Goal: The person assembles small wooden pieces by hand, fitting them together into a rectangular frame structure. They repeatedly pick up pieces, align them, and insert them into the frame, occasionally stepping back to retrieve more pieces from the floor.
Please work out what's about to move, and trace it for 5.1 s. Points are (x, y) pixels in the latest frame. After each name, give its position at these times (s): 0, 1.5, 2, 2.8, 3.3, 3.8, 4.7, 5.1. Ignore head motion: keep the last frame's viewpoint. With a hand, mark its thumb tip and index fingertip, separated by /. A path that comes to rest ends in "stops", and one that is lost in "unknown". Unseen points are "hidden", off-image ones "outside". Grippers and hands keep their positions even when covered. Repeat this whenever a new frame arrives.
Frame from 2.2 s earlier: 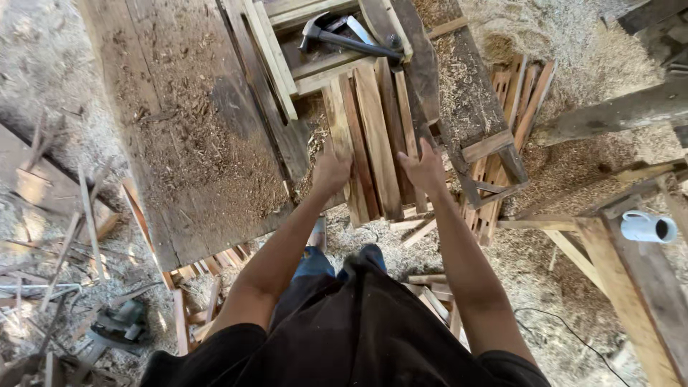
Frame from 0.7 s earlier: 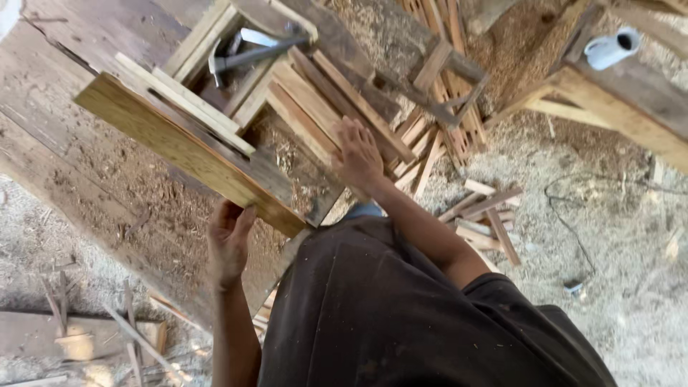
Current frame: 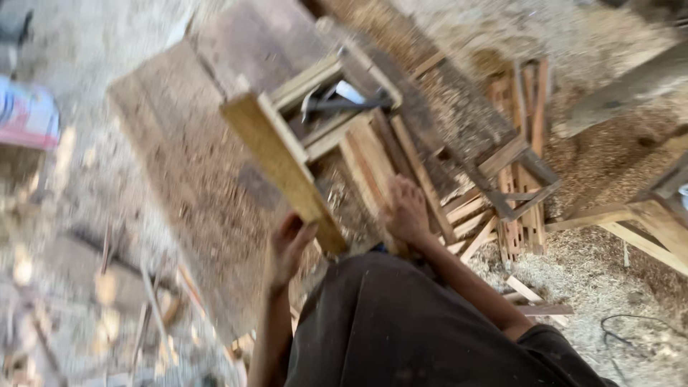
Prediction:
pale yellowish wooden plank: (284, 174) (337, 202) (349, 199) (345, 193) stops
light brown wooden plank: (423, 177) (413, 164) (436, 174) (273, 140) (262, 139) (260, 114) (246, 115) (260, 133)
left hand: (313, 224)/(315, 212) (352, 211)/(340, 218) (356, 212)/(344, 212) (298, 190)/(303, 164) (290, 176)/(275, 161) (288, 157)/(267, 140) (267, 154)/(257, 142) (284, 162)/(267, 150)
right hand: (382, 208)/(391, 176) (428, 206)/(438, 200) (465, 202)/(452, 206) (280, 130)/(283, 96) (250, 142)/(237, 118) (248, 117)/(237, 90) (223, 101)/(222, 76) (245, 124)/(246, 107)

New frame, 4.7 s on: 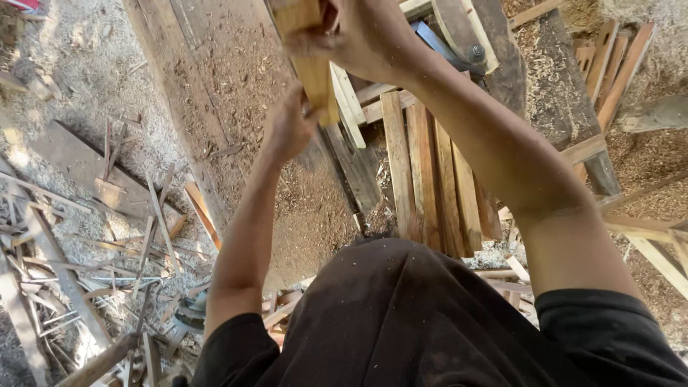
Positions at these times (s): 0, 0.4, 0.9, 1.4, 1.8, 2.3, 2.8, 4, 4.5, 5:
light brown wooden plank: (310, 56) (319, 78) (302, 48) (307, 90) (326, 80) (316, 65) (293, 16) (288, 17) (592, 301) (527, 252)
left hand: (320, 105)/(310, 87) (335, 115)/(318, 96) (288, 44)/(301, 44) (330, 116)/(318, 86) (343, 130)/(326, 108) (338, 110)/(317, 82) (314, 60)/(295, 45) (325, 47)/(306, 33) (437, 193)/(432, 170) (471, 333)/(474, 310)
right hand: (297, 46)/(301, 4) (311, 73)/(317, 49) (302, 57)/(297, 45) (302, 95)/(299, 35) (311, 96)/(311, 54) (307, 72)/(306, 29) (299, 41)/outside (329, 37)/outside (593, 293)/(586, 295) (529, 266)/(538, 275)

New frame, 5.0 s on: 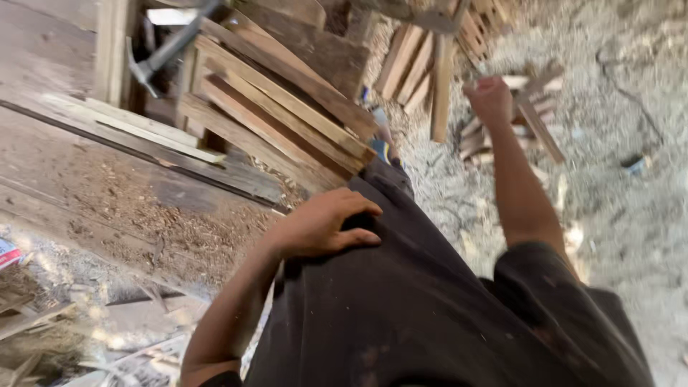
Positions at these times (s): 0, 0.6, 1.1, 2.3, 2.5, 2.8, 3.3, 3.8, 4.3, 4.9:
pale yellowish wooden plank: (261, 144) (254, 138) (179, 186) (102, 163) (110, 163) (115, 162) (118, 172) (249, 147) (253, 165) (253, 165)
reddish-brown wooden plank: (277, 127) (277, 127) (277, 127) (277, 127) (277, 127) (277, 127) (277, 127) (276, 127) (277, 119) (237, 137)
left hand: (371, 240)/(373, 212) (280, 150)/(272, 160) (229, 198)/(225, 185) (194, 152)/(146, 153) (197, 156)/(154, 157) (205, 156)/(169, 156) (229, 186)/(209, 174) (299, 164)/(295, 164) (288, 171)/(292, 185) (252, 161)/(262, 147)
right hand: (453, 96)/(470, 95) (486, 228)/(482, 223) (519, 203)/(518, 194) (95, 193)/(50, 162) (92, 183)/(60, 159) (94, 183)/(54, 155) (89, 145)/(63, 116) (300, 144)/(314, 132) (306, 137)/(320, 137) (277, 165)/(281, 153)

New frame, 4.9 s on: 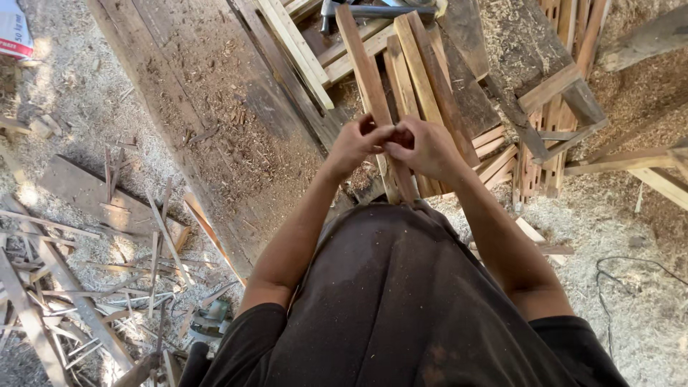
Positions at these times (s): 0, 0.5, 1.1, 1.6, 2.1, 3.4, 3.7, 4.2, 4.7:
reddish-brown wooden plank: (374, 105) (365, 85) (320, 73) (322, 86) (326, 99) (327, 103) (326, 103) (326, 102) (280, 48)
left hand: (388, 128)/(387, 127) (361, 132)/(393, 95) (329, 141)/(331, 112) (327, 150)/(330, 124) (333, 165)/(337, 143) (334, 168)/(340, 149) (334, 170)/(340, 151) (339, 165)/(338, 143) (315, 112)/(301, 89)
right hand: (394, 146)/(400, 142) (380, 50)/(369, 44) (313, 42)/(310, 32) (315, 59)/(313, 50) (322, 79)/(320, 72) (324, 81)/(323, 75) (323, 83)/(324, 79) (321, 75)/(323, 69) (249, 35)/outside

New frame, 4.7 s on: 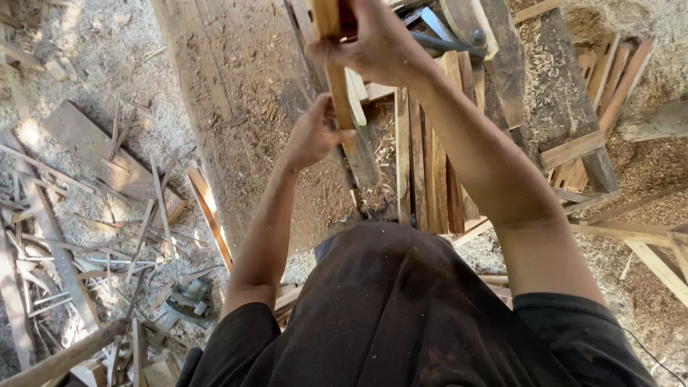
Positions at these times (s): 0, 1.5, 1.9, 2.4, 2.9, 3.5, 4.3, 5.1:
reddish-brown wooden plank: (335, 65) (309, 5) (326, 53) (314, 26) (291, 35) (318, 58) (301, 14) (314, 44)
left hand: (352, 131)/(344, 106) (327, 51)/(314, 32) (341, 98)/(324, 78) (331, 65)/(321, 43) (280, 6)/(298, 10) (349, 108)/(333, 89) (325, 34)/(305, 20) (340, 83)/(322, 65)

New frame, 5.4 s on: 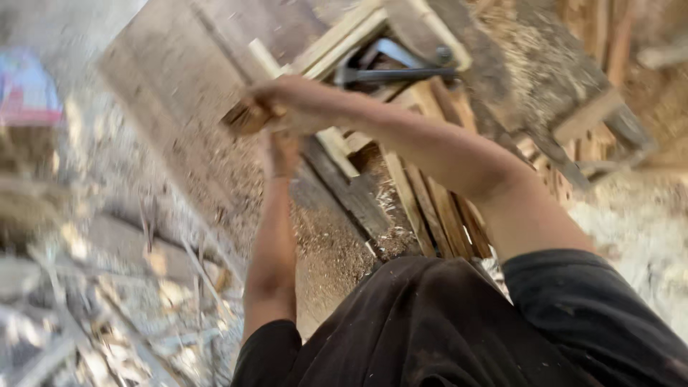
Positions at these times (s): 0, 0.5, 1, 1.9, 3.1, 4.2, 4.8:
pale yellowish wooden plank: (406, 199) (406, 199) (386, 176) (283, 138) (262, 140) (272, 105) (462, 111)
reddish-brown wooden plank: (256, 114) (617, 221) (564, 245) hidden hidden hidden hidden
left hand: (281, 119)/(281, 117) (420, 180)/(397, 182) (398, 198)/(392, 194) (328, 174)/(305, 152) (247, 115)/(264, 117) (317, 138)/(289, 120) (423, 157)/(407, 134)
right hand: (261, 127)/(268, 114) (630, 182)/(647, 175) (590, 240)/(600, 239) (276, 161)/(257, 121) (289, 167)/(258, 162) (257, 122)/(254, 96) (454, 134)/(458, 99)

